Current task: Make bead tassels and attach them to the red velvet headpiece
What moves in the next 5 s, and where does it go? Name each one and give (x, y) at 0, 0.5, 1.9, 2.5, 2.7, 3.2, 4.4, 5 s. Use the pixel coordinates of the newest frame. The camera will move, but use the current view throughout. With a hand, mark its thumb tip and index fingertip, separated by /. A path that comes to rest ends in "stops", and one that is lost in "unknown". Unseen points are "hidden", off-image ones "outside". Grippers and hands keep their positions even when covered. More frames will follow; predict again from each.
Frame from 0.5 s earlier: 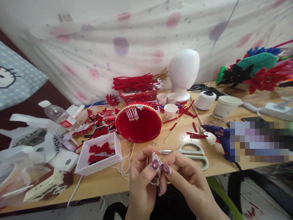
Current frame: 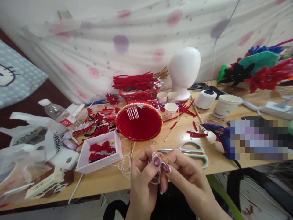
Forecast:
white bead tassel with thread: (157, 163) (157, 164) (154, 166) (160, 154) (166, 145) (164, 148) stops
left hand: (160, 157)/(158, 161) (160, 157)/(156, 166) (155, 158)/(155, 160) (142, 158)/(139, 153) (140, 156)/(136, 155) (147, 160)/(144, 179) (161, 151)/(161, 148) (162, 154)/(164, 155)
right hand: (163, 164)/(162, 176) (162, 166)/(162, 180) (161, 170)/(160, 181) (172, 156)/(165, 160) (174, 146)/(170, 153) (173, 151)/(167, 144) (170, 147)/(172, 148) (171, 145)/(175, 150)

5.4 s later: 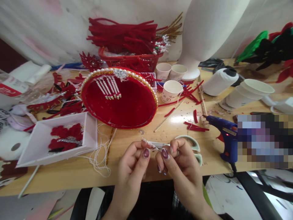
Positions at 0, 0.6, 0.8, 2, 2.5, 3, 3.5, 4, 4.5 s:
white bead tassel with thread: (152, 146) (154, 150) (155, 147) (147, 144) (159, 157) (163, 152) (170, 157) (165, 165) (167, 165)
left hand: (149, 148)/(149, 150) (150, 156)/(158, 154) (149, 150)/(155, 152) (145, 138)/(147, 145) (154, 149)/(160, 164) (168, 164)/(173, 167) (162, 157)/(161, 167) (161, 151)/(161, 167) (163, 157)/(161, 162)
right hand: (166, 149)/(170, 156) (167, 151)/(171, 159) (167, 150)/(170, 158) (235, 155)/(253, 172) (167, 159)/(161, 165) (176, 162)/(170, 165) (181, 164)/(175, 174) (171, 171)/(166, 166) (173, 168)/(168, 169)

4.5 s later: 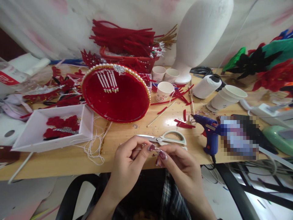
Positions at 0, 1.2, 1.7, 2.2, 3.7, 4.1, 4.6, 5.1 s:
white bead tassel with thread: (155, 151) (147, 142) (142, 138) (146, 138) (145, 136) (147, 137) stops
blue hot glue gun: (211, 128) (211, 128) (212, 126) (214, 168) (195, 159) (191, 160) stops
left hand: (152, 144)/(151, 149) (142, 137)/(143, 143) (139, 132)/(140, 138) (141, 136)/(142, 139) (141, 133)/(141, 137) (142, 136)/(142, 138) stops
right hand: (160, 153)/(155, 154) (185, 155)/(192, 168) (199, 128)/(204, 137) (199, 173)/(188, 168) (187, 165)/(173, 157) (185, 167)/(172, 161) (183, 167)/(172, 157) (181, 169)/(172, 159)

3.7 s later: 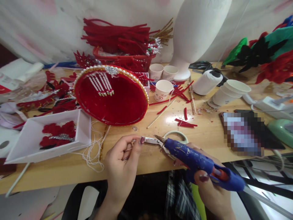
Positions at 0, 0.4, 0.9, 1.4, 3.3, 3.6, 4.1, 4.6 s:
white bead tassel with thread: (144, 140) (147, 141) (148, 141) (148, 141) (152, 160) (156, 168) (157, 170) (157, 166)
blue hot glue gun: (200, 163) (196, 165) (196, 167) (195, 168) (214, 159) (211, 162) (213, 163) (218, 166)
left hand: (141, 138)/(141, 141) (141, 140)/(142, 142) (142, 140)/(142, 141) (142, 141)/(142, 142) (151, 153)/(147, 157) (154, 161)/(149, 165) (157, 160)/(152, 166) (154, 160)/(154, 166)
right hand: (191, 170)/(175, 161) (189, 174)/(175, 166) (187, 174)/(174, 161) (184, 176)/(175, 163) (242, 166)/(206, 181) (226, 172)/(203, 184) (223, 173)/(191, 163) (245, 177)/(205, 179)

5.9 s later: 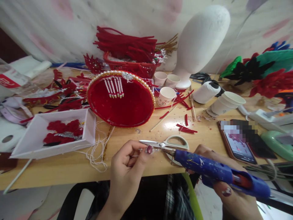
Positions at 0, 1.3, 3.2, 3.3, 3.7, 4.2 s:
white bead tassel with thread: (153, 151) (151, 145) (145, 134) (146, 134) (146, 137) (146, 138)
blue hot glue gun: (214, 171) (216, 132) stops
pale green scissors: (167, 146) (167, 146) hidden hidden (172, 163) (173, 165)
left hand: (151, 144)/(147, 154) (146, 140)/(143, 149) (140, 127)/(140, 143) (140, 127)/(141, 143) (141, 128)/(141, 144) (140, 129)/(140, 146)
right hand: (223, 189)/(195, 175) (233, 166)/(244, 169) unknown

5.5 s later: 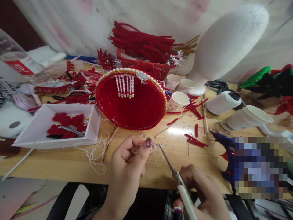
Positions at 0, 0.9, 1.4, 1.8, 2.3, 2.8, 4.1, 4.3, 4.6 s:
white bead tassel with thread: (153, 147) (154, 147) (151, 145) (152, 147) (151, 150) (151, 147) (175, 153) (182, 148) (195, 146)
pale green scissors: (179, 182) (179, 182) (177, 182) (178, 187) (180, 190) (177, 193) (183, 151) stops
left hand: (149, 138)/(144, 155) (148, 139)/(147, 152) (145, 139)/(145, 152) (147, 141)/(146, 154) (146, 142)/(146, 157) (144, 139)/(141, 155) (156, 147)/(149, 145) (145, 140)/(143, 137) (169, 144)/(174, 142)
right hand: (168, 199)/(183, 195) (169, 200)/(182, 195) (164, 200)/(180, 196) outside/(179, 194) outside/(172, 195) outside/(178, 198) (190, 149)/(188, 153) (196, 146)/(194, 149) (207, 146)/(206, 148)

